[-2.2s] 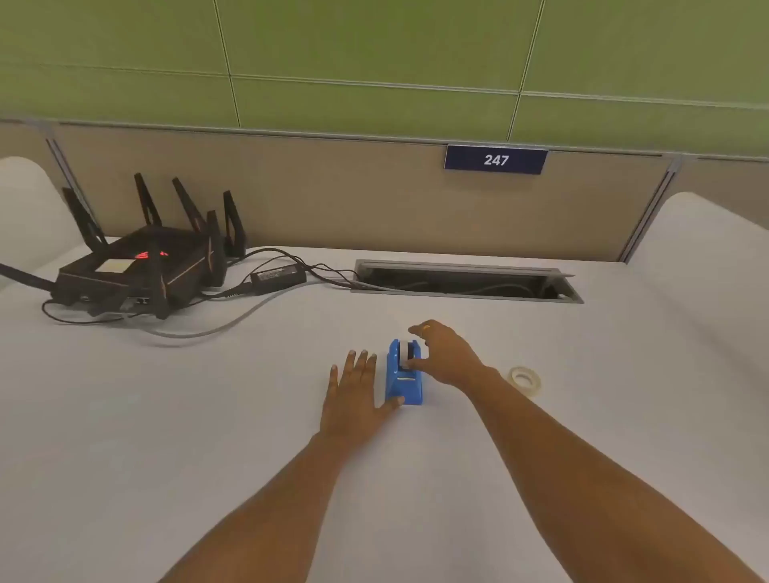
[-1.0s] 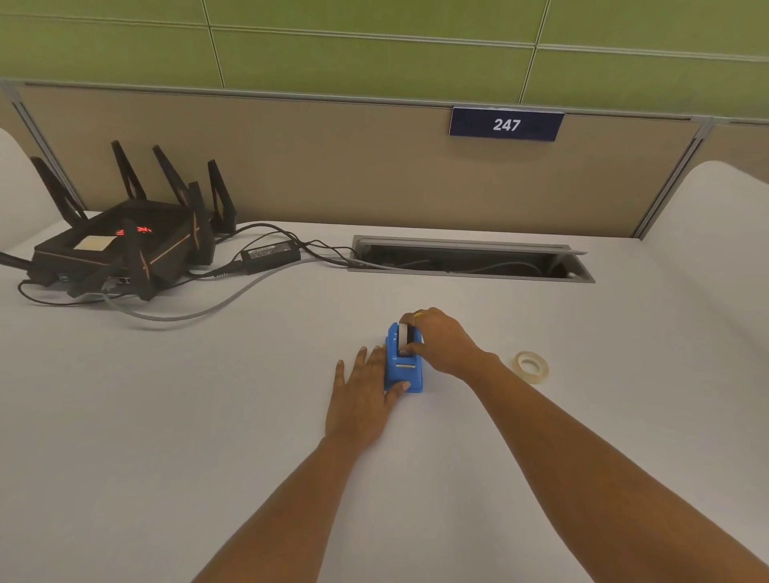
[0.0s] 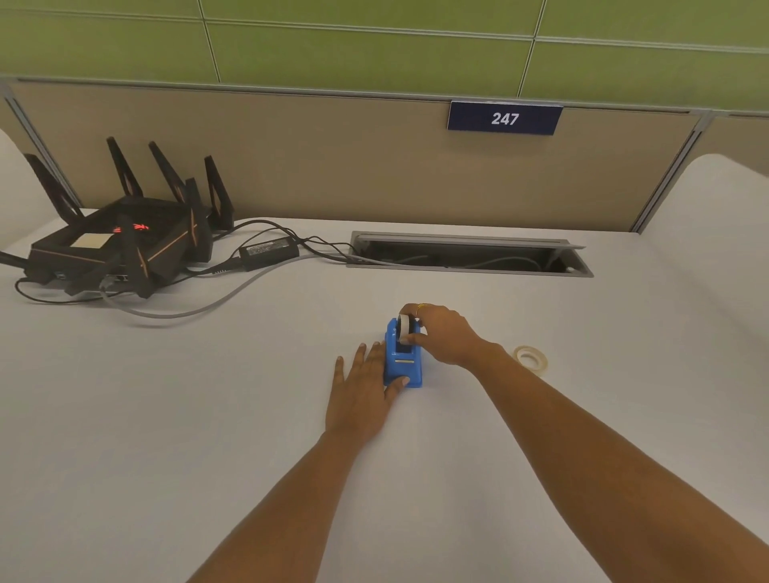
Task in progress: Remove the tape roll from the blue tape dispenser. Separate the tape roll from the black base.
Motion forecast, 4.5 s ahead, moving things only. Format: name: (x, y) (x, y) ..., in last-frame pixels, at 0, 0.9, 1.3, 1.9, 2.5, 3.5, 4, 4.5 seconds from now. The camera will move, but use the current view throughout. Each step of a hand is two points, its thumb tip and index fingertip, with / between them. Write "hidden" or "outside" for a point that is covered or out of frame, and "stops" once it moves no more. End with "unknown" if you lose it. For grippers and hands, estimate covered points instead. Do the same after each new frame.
white tape roll: (405, 327) (404, 327) (405, 325) (404, 320) (411, 352) (402, 432) stops
black spool base: (412, 326) (411, 326) (412, 324) (412, 318) (407, 348) (404, 442) (403, 442) (401, 421)
left hand: (402, 371)/(383, 338) (401, 372)/(382, 339) (401, 372)/(383, 339) (401, 372)/(383, 339) (399, 400)/(389, 360) (385, 447)/(388, 421) (384, 447)/(383, 425) (392, 444)/(391, 415)
right hand: (405, 334)/(402, 312) (401, 336)/(400, 313) (403, 334)/(401, 314) (402, 331)/(401, 309) (398, 364)/(408, 328) (410, 451)/(405, 422) (408, 451)/(406, 426) (411, 440)/(406, 413)

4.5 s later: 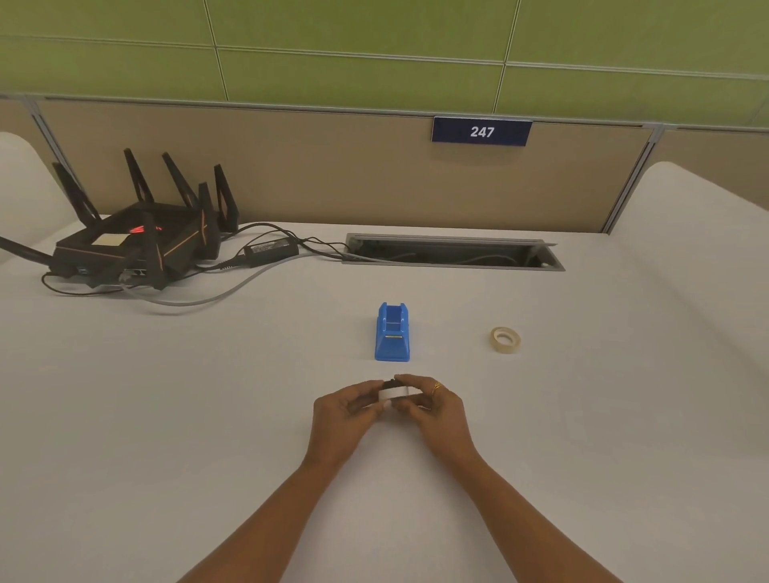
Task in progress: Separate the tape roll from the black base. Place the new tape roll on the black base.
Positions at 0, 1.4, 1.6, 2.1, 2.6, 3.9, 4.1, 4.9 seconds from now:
white tape roll: (395, 392) (404, 378) (429, 358) (436, 333) stops
black spool base: (390, 385) (371, 389) (369, 382) (363, 366) (368, 368) (369, 373) stops
beige tape roll: (503, 339) (503, 339) (503, 339) (503, 339) (503, 339) (457, 354) (413, 360) (381, 375)
left hand: (383, 404)/(382, 379) (373, 397)/(371, 372) (369, 388)/(368, 368) (362, 373)/(361, 354) (369, 377)/(367, 359) (370, 381)/(367, 365) (369, 387)/(367, 367) (373, 386)/(372, 363)
right hand: (399, 400)/(394, 378) (394, 386)/(402, 358) (417, 361)/(428, 341) (432, 339)/(435, 317) (430, 339)/(443, 319) (441, 347)/(455, 331) (410, 351)/(411, 335) (373, 384)/(375, 354)

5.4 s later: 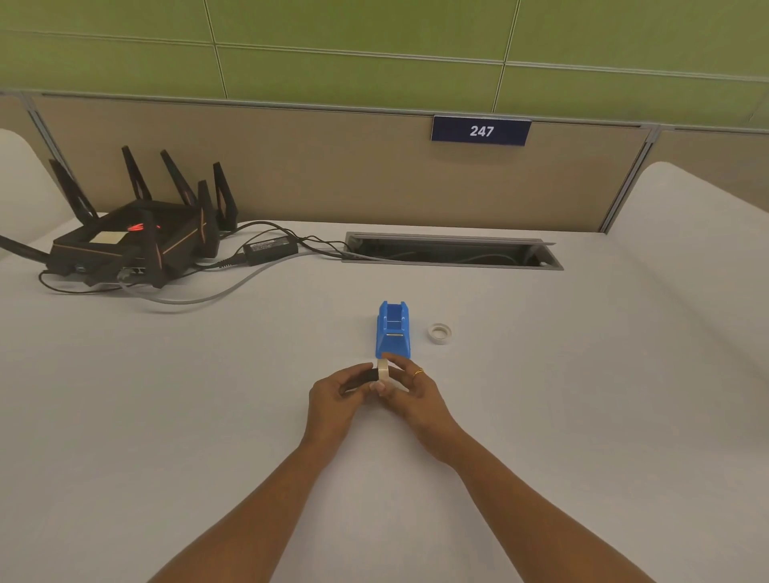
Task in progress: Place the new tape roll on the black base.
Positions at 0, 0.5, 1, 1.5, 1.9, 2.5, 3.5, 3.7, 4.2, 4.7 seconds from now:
right hand: (374, 383)/(380, 356) (371, 390)/(373, 356) (374, 385)/(379, 355) (374, 386)/(378, 357) (369, 392)/(371, 362) (372, 394)/(375, 363) (374, 401)/(378, 364) (377, 400)/(383, 364) (375, 394)/(384, 360) (375, 394)/(385, 358)

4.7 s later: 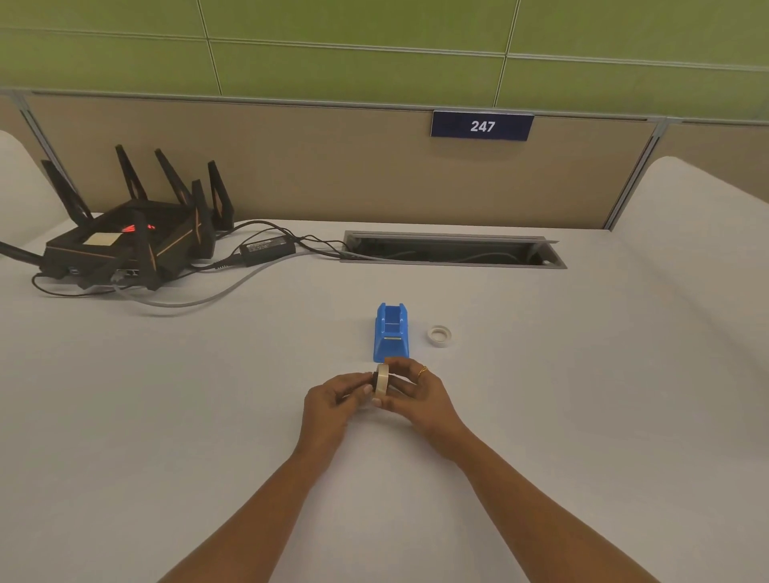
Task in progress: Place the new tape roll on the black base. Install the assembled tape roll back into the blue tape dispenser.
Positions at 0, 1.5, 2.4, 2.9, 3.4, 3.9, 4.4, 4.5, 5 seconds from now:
black spool base: (375, 380) (400, 312) (401, 315) (389, 321) stops
beige tape roll: (382, 380) (394, 311) stops
left hand: (368, 387)/(375, 372) (414, 360)/(383, 305) (414, 357)/(386, 303) (411, 355)/(385, 304) stops
right hand: (372, 400)/(382, 362) (389, 324)/(391, 295) (390, 324)/(392, 296) (394, 308)/(390, 298) (391, 313)/(393, 296) (391, 324)/(397, 297) (392, 315)/(397, 297) stops

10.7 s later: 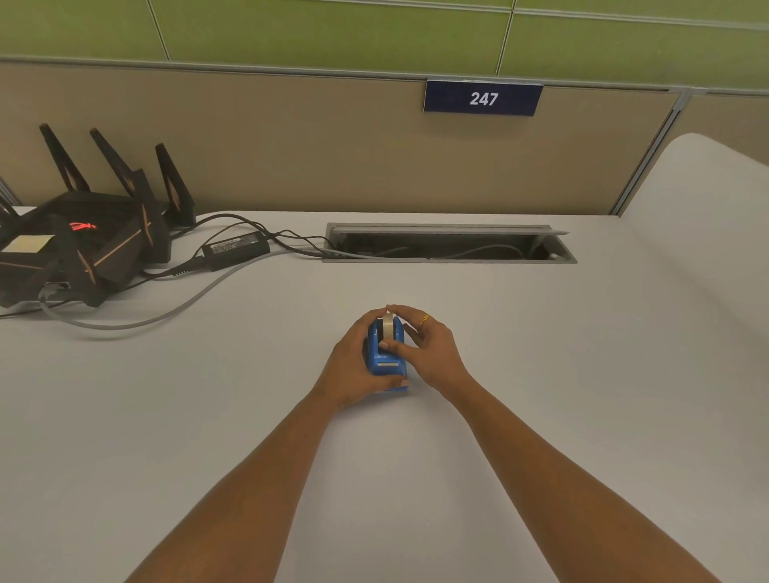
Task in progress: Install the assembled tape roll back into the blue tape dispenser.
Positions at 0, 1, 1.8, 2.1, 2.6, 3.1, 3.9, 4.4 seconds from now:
left hand: (408, 380)/(381, 313) (407, 379)/(385, 315) (409, 380)/(387, 315) (407, 380)/(388, 316) (408, 377)/(395, 319) (407, 375)/(391, 319) stops
right hand: (382, 338)/(389, 306) (393, 332)/(389, 326) (395, 333)/(389, 334) (391, 337)/(387, 341) (395, 341)/(386, 347) (390, 347)/(384, 329) (394, 352)/(385, 340) (388, 347)/(384, 339)

